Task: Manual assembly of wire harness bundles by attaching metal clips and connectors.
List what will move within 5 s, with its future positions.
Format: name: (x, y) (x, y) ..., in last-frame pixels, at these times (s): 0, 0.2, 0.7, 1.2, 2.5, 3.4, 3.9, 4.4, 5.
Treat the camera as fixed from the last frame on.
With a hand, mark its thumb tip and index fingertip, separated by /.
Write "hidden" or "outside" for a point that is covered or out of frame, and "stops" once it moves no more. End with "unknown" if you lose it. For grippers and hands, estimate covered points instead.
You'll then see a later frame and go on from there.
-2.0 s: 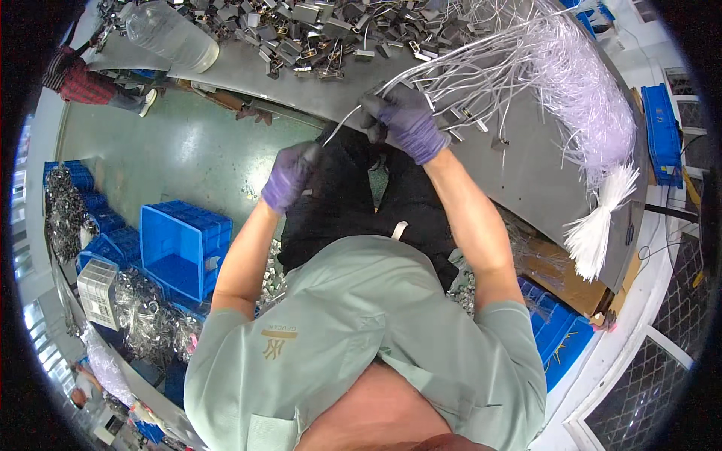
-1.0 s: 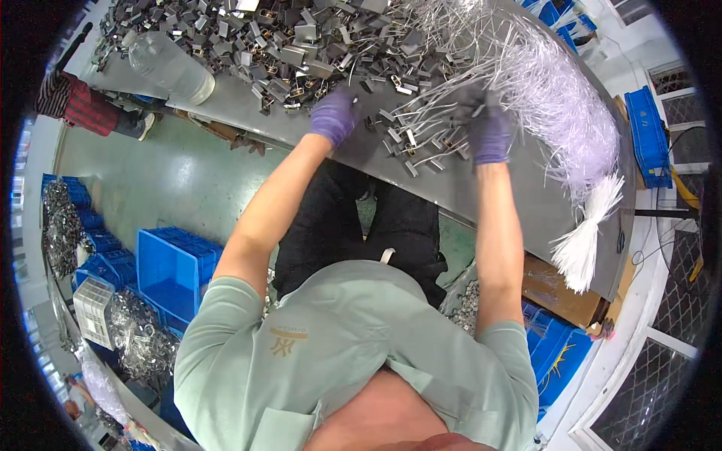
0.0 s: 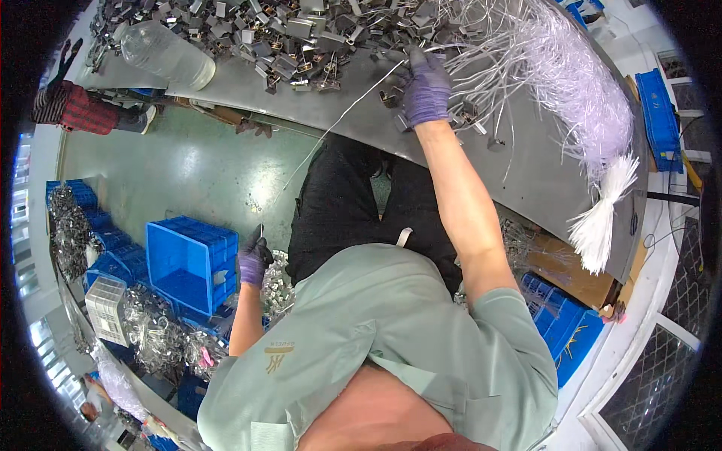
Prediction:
thin wire with metal clip: (278, 201) (281, 193) (308, 177) (345, 146) (522, 125) hidden hidden hidden hidden
thin wire with metal clip: hidden hidden hidden hidden (377, 51) (275, 224) (279, 199) (315, 160) (315, 146)
clear plastic sleeve: (378, 83) (379, 85) (380, 91) (391, 93) (536, 122) hidden hidden hidden hidden
clear plastic sleeve: hidden hidden hidden hidden hidden (368, 96) (378, 84) (373, 78) (356, 87)
left hand: (264, 239)/(262, 227) (260, 238)/(258, 226) (290, 216)/(290, 203) (324, 156)/(332, 151) (385, 66)/(376, 50) (272, 250)/(270, 262) (270, 237)/(268, 250) (324, 211)/(330, 203) (317, 191)/(330, 194)
right hand: (415, 51)/(407, 50) (417, 52)/(414, 51) (390, 66)/(389, 75) (344, 135)/(345, 139) (494, 158)/(491, 156) (392, 71)/(390, 69) (381, 81)/(382, 83) (406, 64)/(405, 62) (364, 68)/(378, 69)

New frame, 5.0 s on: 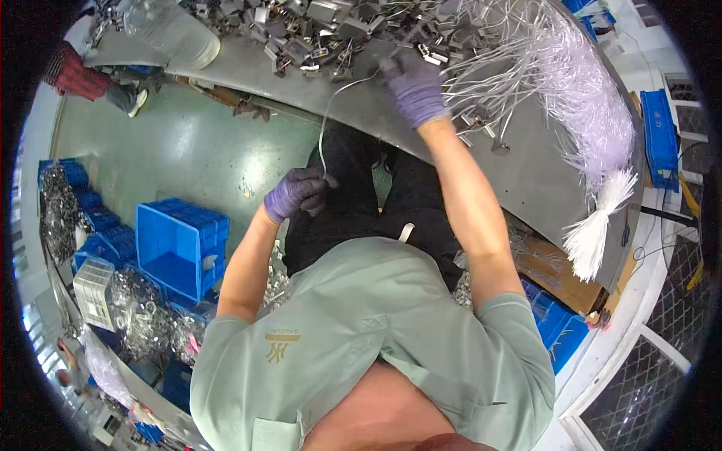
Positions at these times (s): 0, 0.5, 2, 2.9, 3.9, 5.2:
bundle of sleeved wires with metal clips: (487, 79) (487, 79) (487, 79) (487, 79) (487, 79) (473, 102)
thin wire with metal clip: (322, 135) (339, 141) (347, 136) (380, 136) (401, 124) hidden
clear plastic sleeve: (370, 78) (387, 87) (385, 82) (426, 91) (444, 99) hidden
left hand: (321, 181)/(333, 186) (328, 188)/(340, 196) (337, 185)/(347, 182) (371, 122)/(372, 127) (391, 81)/(405, 98) (479, 118)/(462, 111)
right hand: (381, 60)/(394, 61) (405, 55)/(418, 60) (387, 73)/(385, 71) (399, 118)/(406, 105) (421, 110)/(420, 121) (466, 116)/(463, 115)

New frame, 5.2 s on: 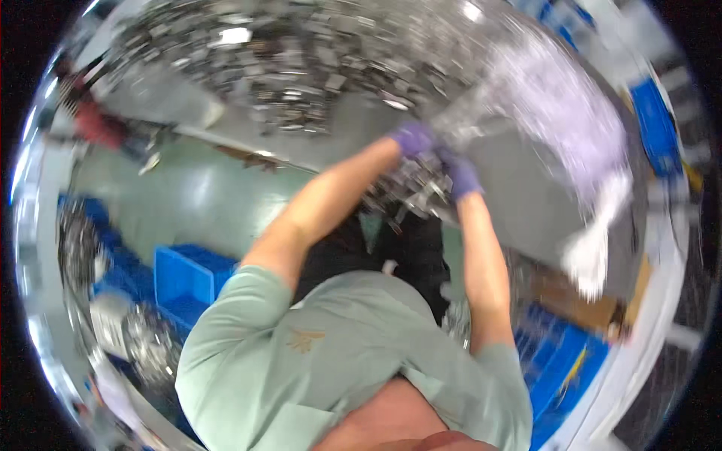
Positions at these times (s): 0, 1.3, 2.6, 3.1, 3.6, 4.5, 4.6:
bundle of sleeved wires with metal clips: (442, 138) (405, 132) (574, 50) (579, 71) (514, 86) (506, 93) (510, 90)
left hand: (448, 151)/(435, 148) (413, 157)/(413, 150) (592, 68)/(583, 52) (600, 79)/(581, 67) (526, 93)/(519, 76) (526, 98)/(512, 90) (530, 97)/(517, 90)
right hand: (439, 152)/(439, 152) (415, 154)/(423, 152) unknown

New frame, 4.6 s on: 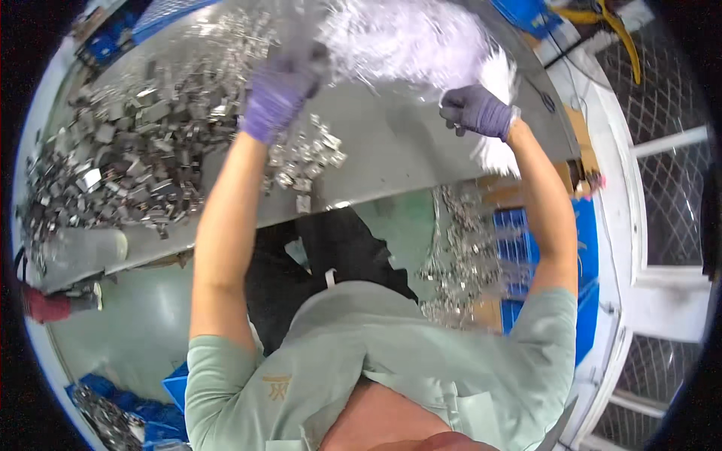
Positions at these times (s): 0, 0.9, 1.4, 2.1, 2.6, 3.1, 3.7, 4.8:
bundle of sleeved wires with metal clips: (297, 70) (318, 51) (303, 60) (303, 50) (286, 39) (276, 45) (290, 52) (274, 82)
white twist tie: (441, 106) (304, 64) (305, 62) (290, 65) hidden hidden (279, 45) (263, 95)
left hand: (327, 59)/(317, 60) (322, 42)/(328, 31) (278, 45)/(320, 60) (242, 62)/(268, 46) (311, 62)/(307, 47) (278, 65)/(268, 47) (277, 51)/(264, 44) (195, 69)/(219, 82)
right hand: (448, 111)/(452, 116) (338, 71)/(339, 61) outside (316, 37)/(311, 36) (300, 45)/(254, 24) (297, 59)/(284, 32) (293, 40)/(288, 26) (282, 118)/(276, 108)

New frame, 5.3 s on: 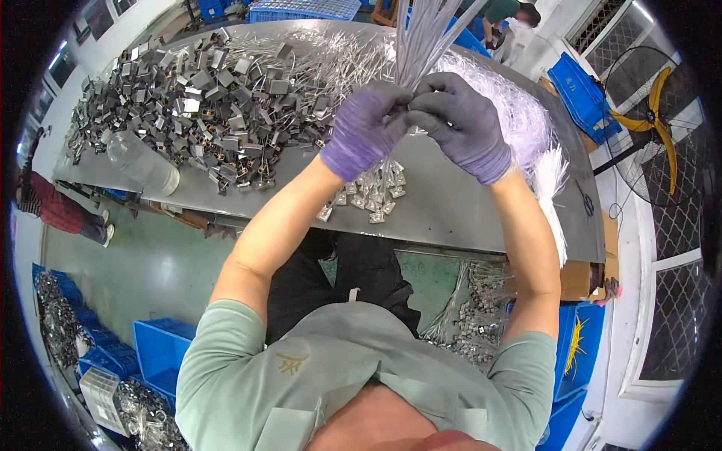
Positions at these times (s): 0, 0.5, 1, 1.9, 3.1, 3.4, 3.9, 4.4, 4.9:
bundle of sleeved wires with metal clips: (404, 101) (395, 102) (394, 101) (397, 96) (528, 293) (513, 289) hidden hidden hidden
white twist tie: (404, 106) (398, 100) (393, 99) (393, 93) (510, 298) hidden hidden hidden hidden
bunch of clear plastic sleeves: hidden hidden hidden hidden hidden hidden hidden (505, 170) (481, 186)
left hand: (416, 116)/(412, 101) (403, 115)/(404, 105) (400, 109)/(385, 80) (388, 101)/(385, 89) (322, 242)/(325, 235) (297, 253)/(296, 244) (308, 263)/(308, 257) (286, 270)/(286, 265) (290, 271)/(289, 264)
right hand: (425, 112)/(416, 95) (449, 102)/(441, 90) (437, 129)/(433, 109) (405, 102)/(402, 88) (521, 286)/(524, 288) (503, 290)/(508, 287) (489, 185)/(490, 191) (495, 176)/(499, 180) (466, 211)/(465, 214)

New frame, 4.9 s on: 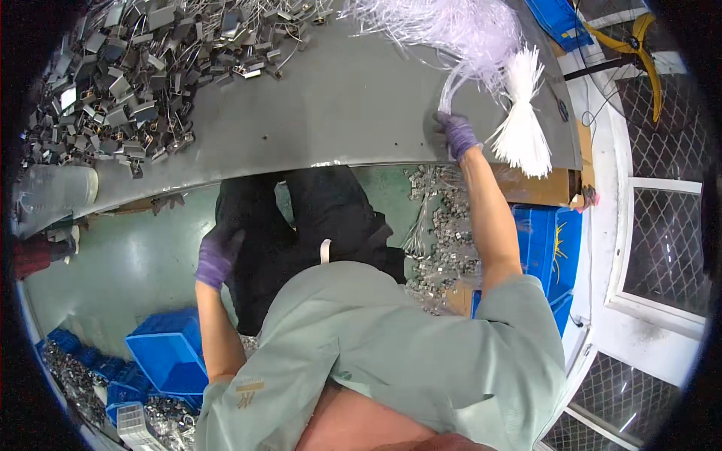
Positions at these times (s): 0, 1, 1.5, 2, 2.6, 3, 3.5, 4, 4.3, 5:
bunch of clear plastic sleeves: (450, 88) (390, 133) (423, 130) (436, 134) (441, 126) (433, 130) (398, 110) (403, 68) (400, 67) (307, 54)
clear plastic sleeve: hidden (379, 75) (379, 75) (398, 89) (428, 102) (432, 93) hidden hidden hidden hidden
thin wire with metal clip: hidden hidden hidden hidden hidden hidden hidden (296, 49) (298, 49) (248, 178)
left hand: (241, 234)/(238, 226) (388, 170)/(390, 171) (418, 149)/(411, 145) (403, 119)/(403, 104) (415, 114)/(410, 118) (421, 113)/(419, 119) (437, 73)/(445, 76) (304, 74)/(295, 46) (284, 82)/(284, 79) (230, 284)/(235, 295)
right hand: (435, 117)/(433, 121) (372, 193)/(361, 188) (408, 188)/(390, 185) (422, 183)/(409, 185) (425, 157)/(415, 152) (413, 168)/(403, 166) (383, 175)/(382, 173) (407, 100)/(412, 97) (395, 95)/(397, 98) (287, 76)/(286, 80)

